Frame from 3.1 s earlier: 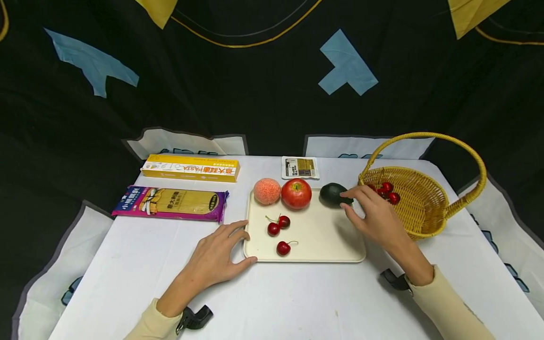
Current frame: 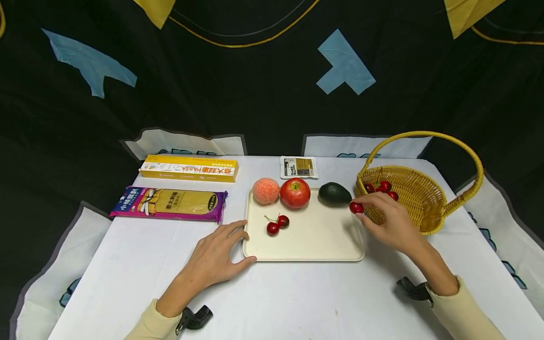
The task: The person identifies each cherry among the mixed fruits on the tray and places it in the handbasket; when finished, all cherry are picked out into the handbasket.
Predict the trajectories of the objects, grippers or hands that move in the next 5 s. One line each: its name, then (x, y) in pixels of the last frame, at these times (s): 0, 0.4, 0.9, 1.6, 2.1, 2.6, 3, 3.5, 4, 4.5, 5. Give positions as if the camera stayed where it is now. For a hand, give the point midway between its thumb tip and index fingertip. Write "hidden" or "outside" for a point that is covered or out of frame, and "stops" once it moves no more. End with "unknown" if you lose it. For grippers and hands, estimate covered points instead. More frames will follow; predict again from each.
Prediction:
red cherry: (356, 208) (375, 199) (386, 196) (387, 203) (387, 203) hidden hidden hidden (384, 203) stops
right hand: (349, 208) (368, 200) (379, 197) (379, 202) (377, 202) (373, 199) (367, 189) (331, 192) (297, 207) (281, 219) (276, 225)

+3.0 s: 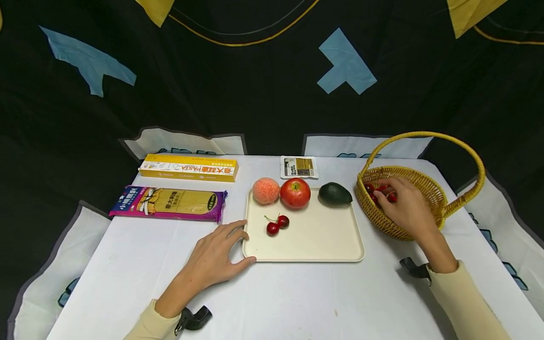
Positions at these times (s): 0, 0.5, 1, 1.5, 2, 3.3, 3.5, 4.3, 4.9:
red cherry: (283, 222) (283, 222) (283, 222) (283, 222) (283, 222) (308, 211) (323, 206) (376, 193) (378, 200)
right hand: (368, 189) (331, 193) (297, 207) (281, 219) (276, 225) (299, 213) (315, 208) (370, 194) (372, 200)

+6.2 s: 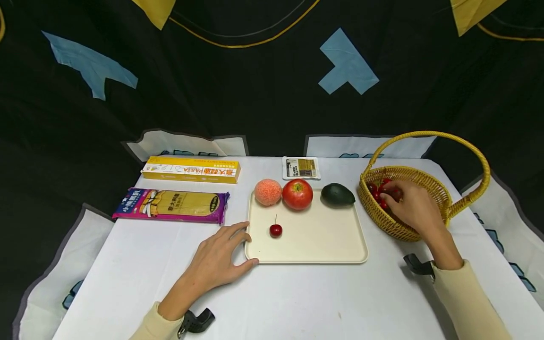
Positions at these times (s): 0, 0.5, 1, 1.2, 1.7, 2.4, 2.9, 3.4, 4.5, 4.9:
red cherry: (275, 230) (275, 230) (275, 230) (275, 230) (275, 230) (275, 230) (276, 232) (283, 224) (363, 193) (379, 193)
right hand: (374, 193) (356, 182) (321, 182) (310, 189) (288, 208) (271, 236) (271, 236) (276, 227) (356, 195) (372, 194)

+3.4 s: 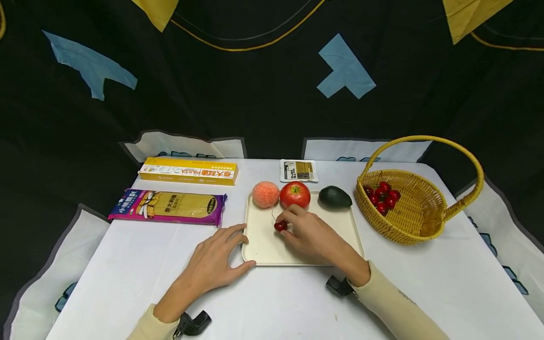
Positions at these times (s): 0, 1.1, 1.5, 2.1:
red cherry: (280, 226) (360, 196) (376, 196) (383, 197)
right hand: (273, 229) (353, 198) (369, 197) (375, 199)

